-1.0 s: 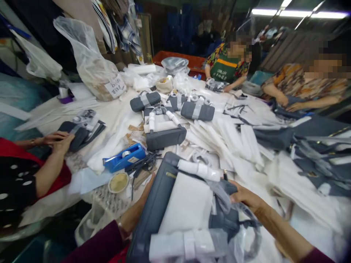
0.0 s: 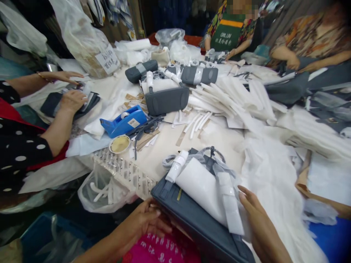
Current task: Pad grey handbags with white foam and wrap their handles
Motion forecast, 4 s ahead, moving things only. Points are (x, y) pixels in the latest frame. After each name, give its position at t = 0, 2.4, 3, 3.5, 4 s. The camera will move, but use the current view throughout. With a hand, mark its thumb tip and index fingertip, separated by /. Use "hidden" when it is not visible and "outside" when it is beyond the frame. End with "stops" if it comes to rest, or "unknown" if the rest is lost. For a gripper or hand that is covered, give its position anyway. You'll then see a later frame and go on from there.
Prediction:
grey handbag with white foam padding and wrapped handles: (200, 208) (202, 196) (198, 206) (197, 207) (200, 205)
right hand: (242, 193)/(239, 190) (230, 200)/(240, 184) (228, 206)/(232, 198) (222, 219)/(225, 221) (222, 226)/(217, 216)

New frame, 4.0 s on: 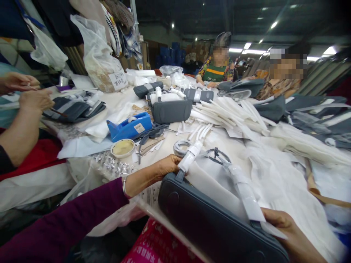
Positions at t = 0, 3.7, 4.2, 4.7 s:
grey handbag with white foam padding and wrapped handles: (219, 208) (185, 207) (197, 205) (172, 207)
right hand: (252, 231)/(242, 219) (189, 211)/(178, 198) unknown

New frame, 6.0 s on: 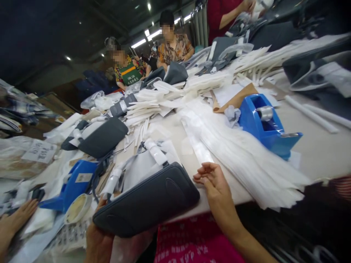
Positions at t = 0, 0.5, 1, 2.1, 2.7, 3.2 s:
grey handbag with white foam padding and wrapped handles: (145, 191) (146, 192) (145, 195) (149, 196) (150, 193) (152, 194)
left hand: (108, 202)/(108, 195) (107, 204)/(109, 197) (106, 205)/(116, 197) (128, 193)/(129, 196) (125, 180)/(117, 179) (124, 178)/(116, 176)
right hand: (207, 173)/(204, 165) (180, 188)/(180, 181) (173, 186)/(178, 164) (161, 172)/(165, 153) (131, 197)/(132, 187) (132, 195)/(130, 182)

